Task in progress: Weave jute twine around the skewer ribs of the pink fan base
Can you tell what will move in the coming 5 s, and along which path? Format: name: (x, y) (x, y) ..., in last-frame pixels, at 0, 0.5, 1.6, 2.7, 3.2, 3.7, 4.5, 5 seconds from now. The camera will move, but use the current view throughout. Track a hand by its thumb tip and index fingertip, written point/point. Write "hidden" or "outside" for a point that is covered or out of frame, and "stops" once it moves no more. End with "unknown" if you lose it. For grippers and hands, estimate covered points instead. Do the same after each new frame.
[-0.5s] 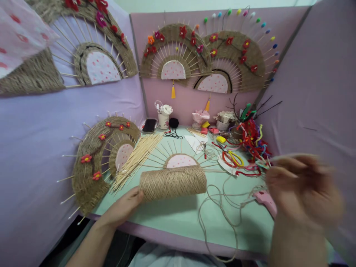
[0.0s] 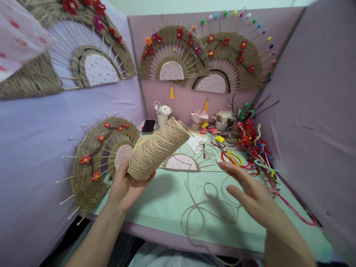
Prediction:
jute twine spool: (157, 149) (184, 207) (142, 155) (162, 168) (152, 164) (155, 155) (161, 180) (138, 151)
long unwound length of jute twine: (209, 211) (207, 189) (217, 216) hidden hidden (209, 220) (219, 209) (214, 202)
left hand: (129, 157)/(138, 150) (144, 186)/(153, 186) (117, 160)/(124, 152) (131, 168)/(137, 160) (125, 166)/(130, 159) (128, 162)/(135, 156) (133, 168)/(138, 161) (120, 158)/(123, 151)
right hand: (225, 186)/(220, 166) (197, 183)/(197, 187) (270, 229)/(261, 199) unknown

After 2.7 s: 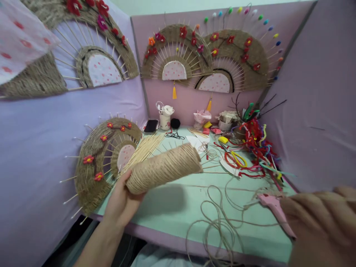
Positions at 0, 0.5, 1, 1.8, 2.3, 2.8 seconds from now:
jute twine spool: (164, 168) (155, 165) (158, 156) (164, 181) (141, 151) (155, 158)
long unwound length of jute twine: hidden hidden (212, 223) (223, 213) (218, 205) (215, 199)
left hand: (134, 169)/(140, 161) (128, 166)/(132, 159) (131, 162)/(138, 156) (136, 169)/(140, 161) (123, 158)/(126, 151) (129, 157)/(131, 149)

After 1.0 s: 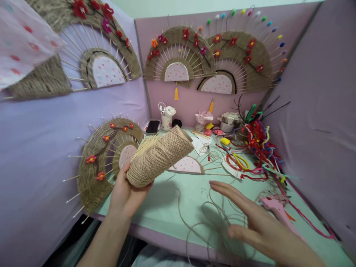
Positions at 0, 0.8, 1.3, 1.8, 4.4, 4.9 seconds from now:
jute twine spool: (160, 156) (165, 182) (143, 151) (157, 158) (197, 216) (165, 190)
long unwound length of jute twine: (214, 226) (225, 216) (220, 208) (217, 201) (229, 205) (228, 214)
left hand: (133, 163)/(140, 156) (138, 169)/(142, 161) (125, 158)/(128, 151) (131, 158)/(133, 150) (161, 180)/(165, 185) (137, 162)/(140, 157)
right hand: (223, 226)/(212, 188) (288, 163)/(284, 173) unknown

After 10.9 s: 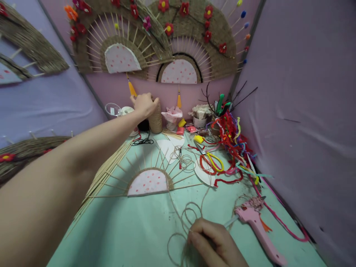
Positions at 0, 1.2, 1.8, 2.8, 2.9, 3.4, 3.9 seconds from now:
long unwound length of jute twine: (188, 230) outside (197, 260) (200, 266) (200, 265) (200, 265) (198, 259)
short tangled strand of jute twine: (182, 159) (182, 159) (186, 161) (193, 144) (194, 139) (190, 141) (182, 132)
left hand: (158, 99)/(154, 100) (134, 211)/(138, 203) (179, 161)/(185, 159) (191, 142)/(192, 143) (192, 132)/(194, 133) (191, 134)/(192, 125) (186, 111)/(195, 103)
right hand: (195, 227)/(197, 245) (185, 172)/(188, 168) (225, 166)/(229, 164) (230, 170)/(234, 168) (231, 170)/(235, 168) (247, 167)/(248, 170) (242, 165)/(244, 168)

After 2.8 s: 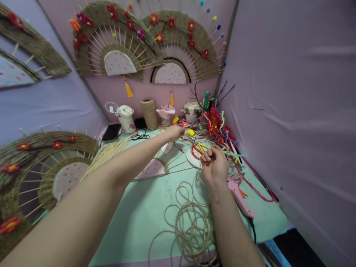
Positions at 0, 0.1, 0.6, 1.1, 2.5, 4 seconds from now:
long unwound length of jute twine: (190, 226) (191, 226) (191, 226) (190, 226) (191, 236) (191, 236)
short tangled strand of jute twine: (185, 136) (185, 132) (181, 131) (171, 120) (54, 208) (148, 195)
left hand: (182, 134)/(183, 135) (183, 125)/(185, 126) (180, 124)/(181, 117) (172, 101)/(178, 95) unknown
right hand: (210, 148)/(214, 147) (211, 148)/(215, 147) (222, 145)/(224, 147) (222, 146)/(223, 148) (230, 173)/(228, 171) (166, 138)/(166, 140)

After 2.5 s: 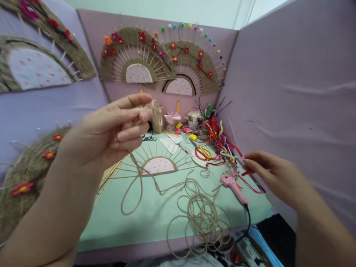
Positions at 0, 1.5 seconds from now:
short tangled strand of jute twine: (142, 167) (169, 182)
left hand: (141, 107)/(148, 88) (136, 149)/(147, 133)
right hand: (238, 161)/(235, 162) (189, 136)/(188, 137)

